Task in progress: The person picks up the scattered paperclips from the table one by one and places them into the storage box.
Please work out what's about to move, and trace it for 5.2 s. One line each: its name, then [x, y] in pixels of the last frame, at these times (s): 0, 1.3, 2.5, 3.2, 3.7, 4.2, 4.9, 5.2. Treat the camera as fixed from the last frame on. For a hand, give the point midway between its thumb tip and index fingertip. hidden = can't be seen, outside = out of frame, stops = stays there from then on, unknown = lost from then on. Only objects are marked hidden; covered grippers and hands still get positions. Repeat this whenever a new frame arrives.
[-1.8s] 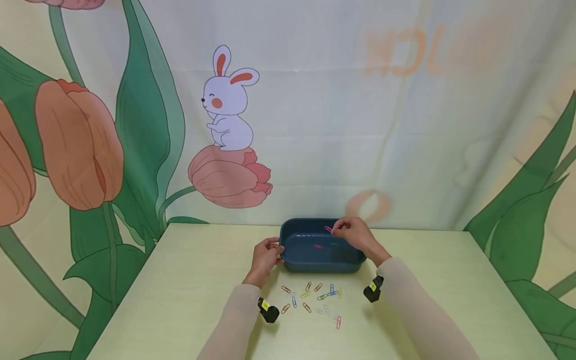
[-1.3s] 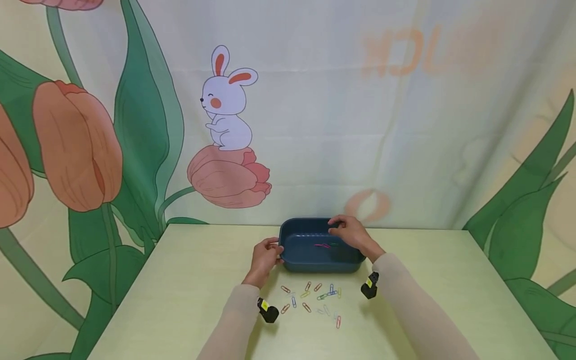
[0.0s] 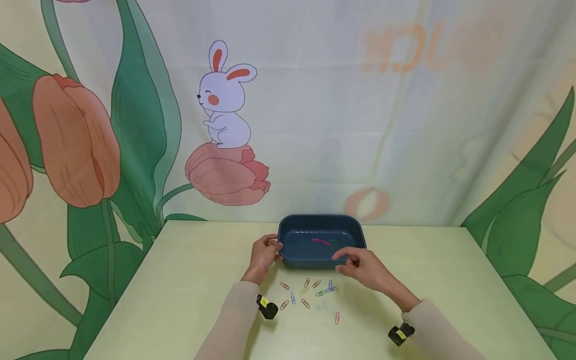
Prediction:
pink paperclip: [337, 318] [337, 318] [335, 316] [335, 306] [340, 284] [336, 257] [331, 236] [327, 230]
right hand: [323, 255] [324, 295] [326, 299] [327, 290] [328, 268] [328, 249] [323, 229] [320, 224]

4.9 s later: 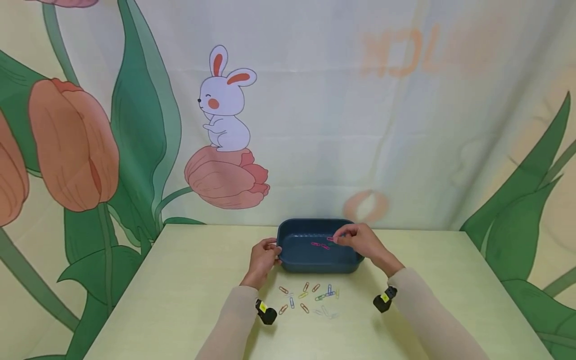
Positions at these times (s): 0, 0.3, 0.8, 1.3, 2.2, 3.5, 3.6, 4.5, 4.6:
pink paperclip: [330, 239] [326, 233] [321, 232] [318, 255] stops
right hand: [323, 232] [319, 227] [313, 226] [313, 225] [320, 236] [323, 270] [323, 273] [321, 281] [320, 281]

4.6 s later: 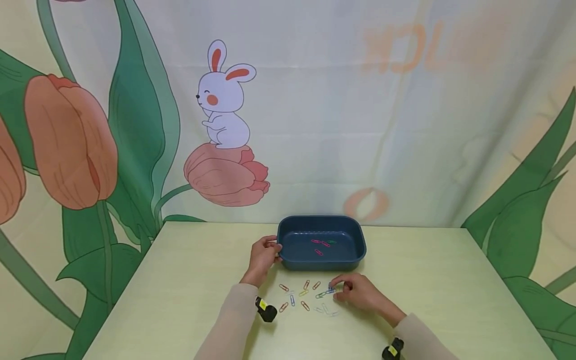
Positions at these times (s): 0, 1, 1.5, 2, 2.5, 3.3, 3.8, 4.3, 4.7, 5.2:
blue paperclip: [330, 291] [335, 293] [337, 286] [338, 265] [332, 245] [326, 235] hidden hidden hidden hidden
right hand: [321, 279] [325, 282] [325, 273] [325, 255] [322, 236] [315, 226] [317, 223] [320, 228] [323, 245] [320, 271]

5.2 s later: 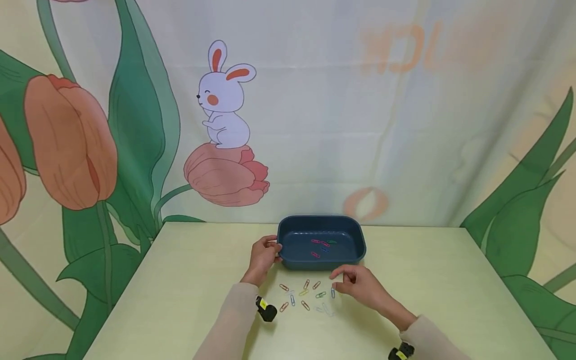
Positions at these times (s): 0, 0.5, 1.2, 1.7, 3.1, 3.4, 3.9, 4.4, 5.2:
white paperclip: [333, 314] [333, 314] [333, 314] [334, 313] [338, 290] [332, 261] [322, 236] [321, 249] [321, 249]
right hand: [320, 271] [322, 292] [324, 298] [325, 299] [328, 275] [324, 253] [315, 231] [315, 227] [316, 257]

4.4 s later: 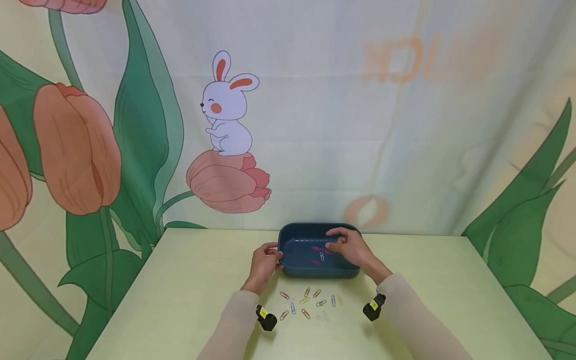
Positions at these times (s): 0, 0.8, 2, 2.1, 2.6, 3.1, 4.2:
right hand: [315, 233] [317, 263] [329, 287] [330, 287] [330, 287] stops

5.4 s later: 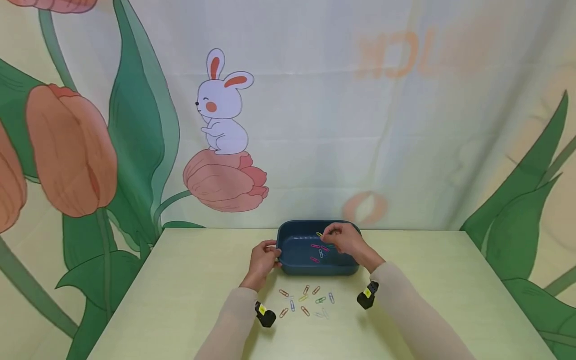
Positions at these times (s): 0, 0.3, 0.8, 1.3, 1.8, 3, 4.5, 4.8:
blue paperclip: [331, 298] [331, 298] [331, 298] [331, 298] [331, 298] [331, 297] [331, 285] [328, 260]
right hand: [312, 231] [310, 230] [311, 226] [315, 237] [317, 271] [319, 284] [320, 272] [319, 253]

